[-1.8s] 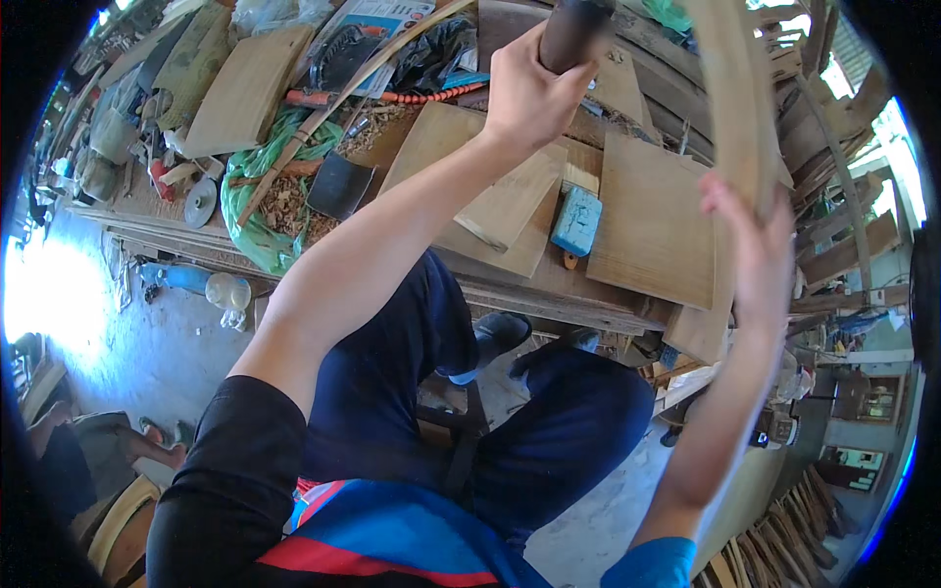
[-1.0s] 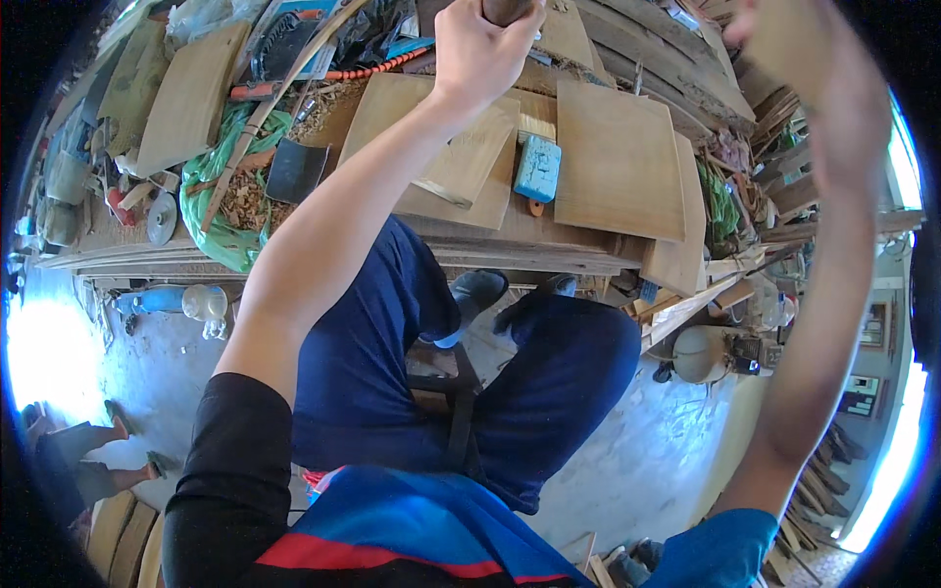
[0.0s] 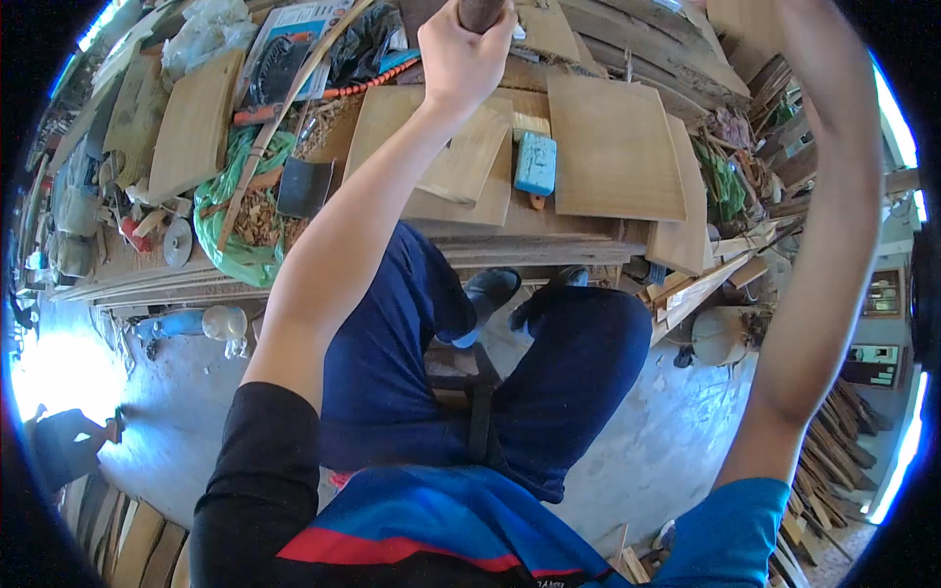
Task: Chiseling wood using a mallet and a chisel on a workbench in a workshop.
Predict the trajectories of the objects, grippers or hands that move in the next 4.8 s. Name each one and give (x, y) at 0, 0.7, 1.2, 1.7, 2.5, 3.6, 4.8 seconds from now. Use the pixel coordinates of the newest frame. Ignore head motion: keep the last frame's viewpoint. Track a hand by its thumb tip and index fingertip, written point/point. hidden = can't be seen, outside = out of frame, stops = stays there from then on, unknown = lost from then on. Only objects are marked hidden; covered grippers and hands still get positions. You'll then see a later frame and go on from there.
chisel with dark wooden handle: (478, 16) (474, 16) (384, 63) (412, 100) (425, 114) (433, 97) (459, 113)
long wooden block mallet: (747, 26) (695, 23) (659, 93) (610, 116) (586, 124) (577, 129) (562, 131)
left hand: (508, 8)/(487, 32) (512, 12)/(492, 32) (406, 8)/(400, 39) (380, 14)/(379, 42) (428, 10)/(425, 38) outside/(436, 10) outside/(478, 19)

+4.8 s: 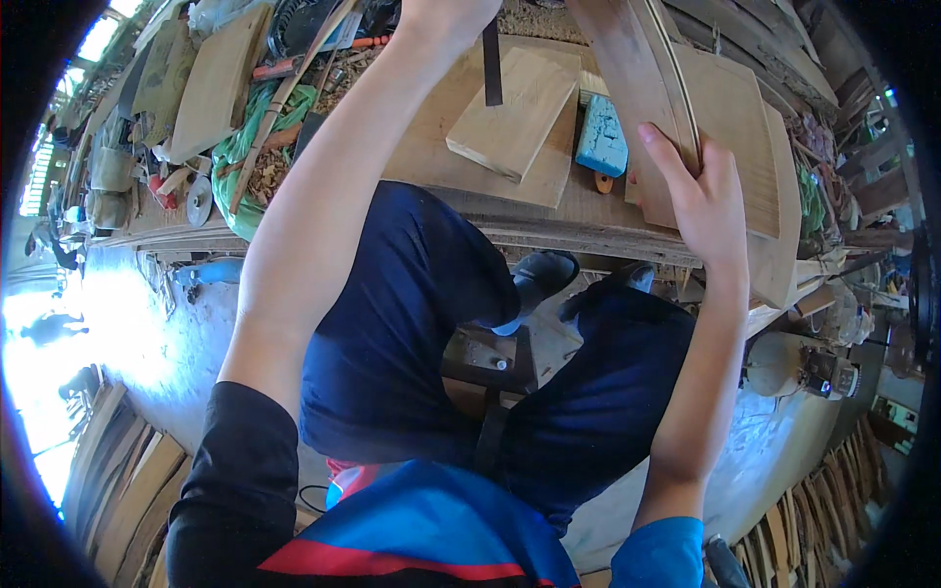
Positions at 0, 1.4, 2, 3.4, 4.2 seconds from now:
chisel with dark wooden handle: (491, 44) (487, 50) (484, 51) (484, 69) hidden
long wooden block mallet: (644, 88) (643, 96) (640, 95) (626, 91) (624, 93)
right hand: (644, 129)/(652, 144) (644, 138)/(649, 147) (641, 136)/(648, 149) (633, 142)/(645, 153) (630, 143)/(643, 151)

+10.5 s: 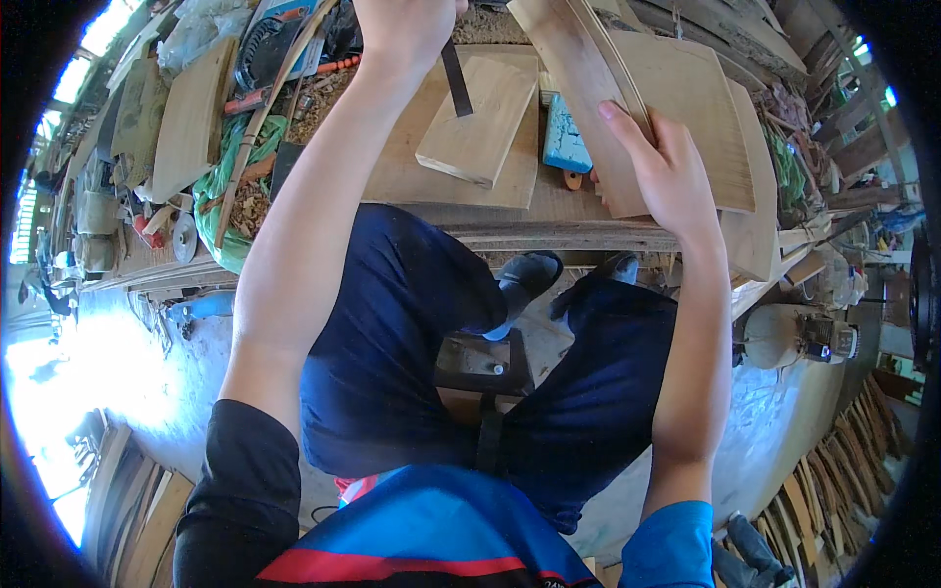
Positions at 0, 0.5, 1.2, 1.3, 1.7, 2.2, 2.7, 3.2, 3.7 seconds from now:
chisel with dark wooden handle: (451, 62) (449, 61) (455, 63) (456, 64) (459, 66) (462, 70) (464, 79) (453, 99) (452, 105)
long wooden block mallet: (594, 85) (586, 88) (583, 91) (584, 93) (585, 95) (582, 95) (584, 96) (800, 22) hidden

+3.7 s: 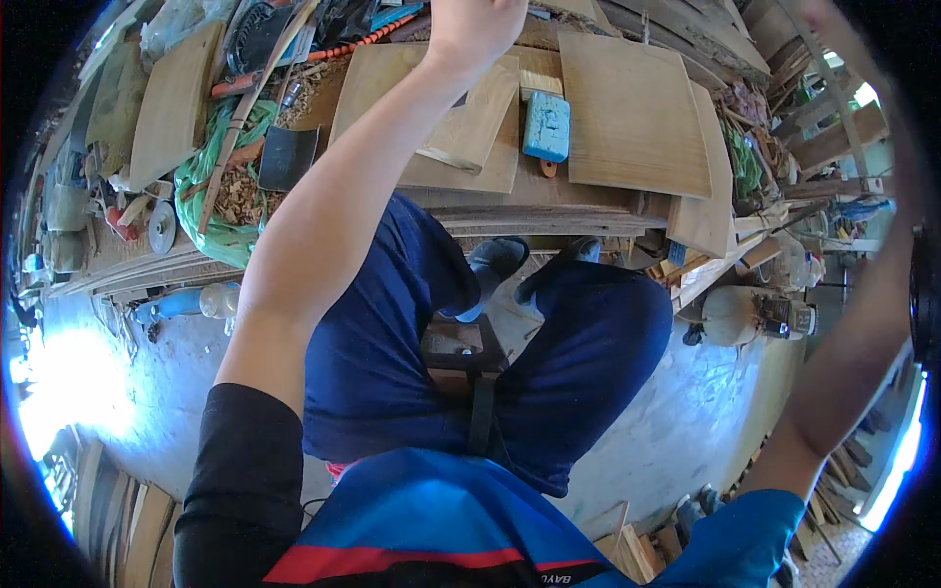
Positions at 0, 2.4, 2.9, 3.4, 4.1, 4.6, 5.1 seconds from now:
chisel with dark wooden handle: (462, 98) (462, 104) outside outside (454, 55) (434, 71) (440, 70)
long wooden block mallet: hidden hidden hidden (661, 67) (624, 78) (618, 78) (607, 83)

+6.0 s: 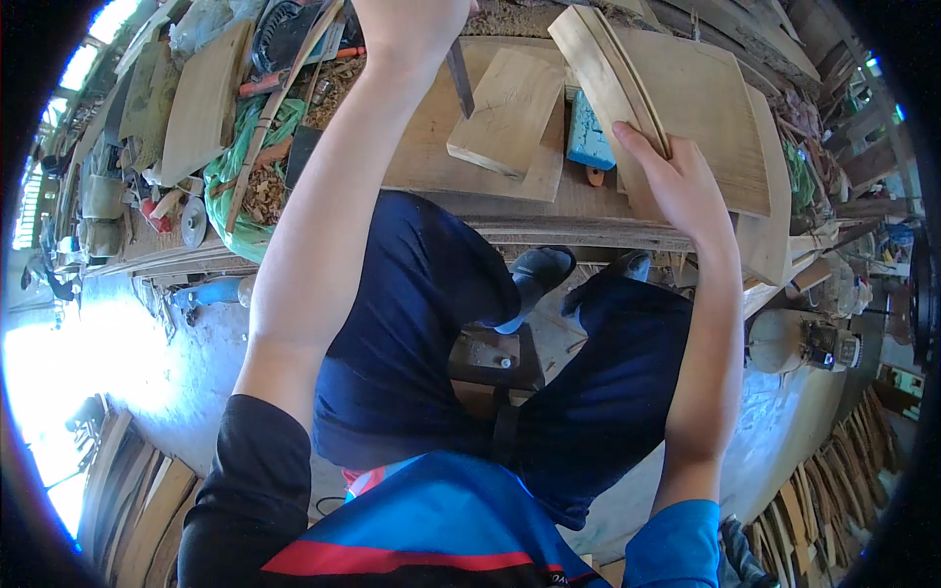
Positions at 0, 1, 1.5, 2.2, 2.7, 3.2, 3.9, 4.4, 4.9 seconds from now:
chisel with dark wooden handle: (456, 62) outside outside outside outside outside outside outside outside
long wooden block mallet: (617, 100) (612, 91) (607, 97) (608, 106) (585, 108) (568, 114) (566, 121) (598, 105) (590, 104)
right hand: (620, 125)/(641, 156) (626, 135)/(644, 154) (622, 133)/(645, 147) (618, 140)/(641, 161) (603, 146)/(628, 168) (588, 152)/(630, 180) (583, 154)/(628, 181) (609, 136)/(641, 169) (604, 136)/(634, 167)

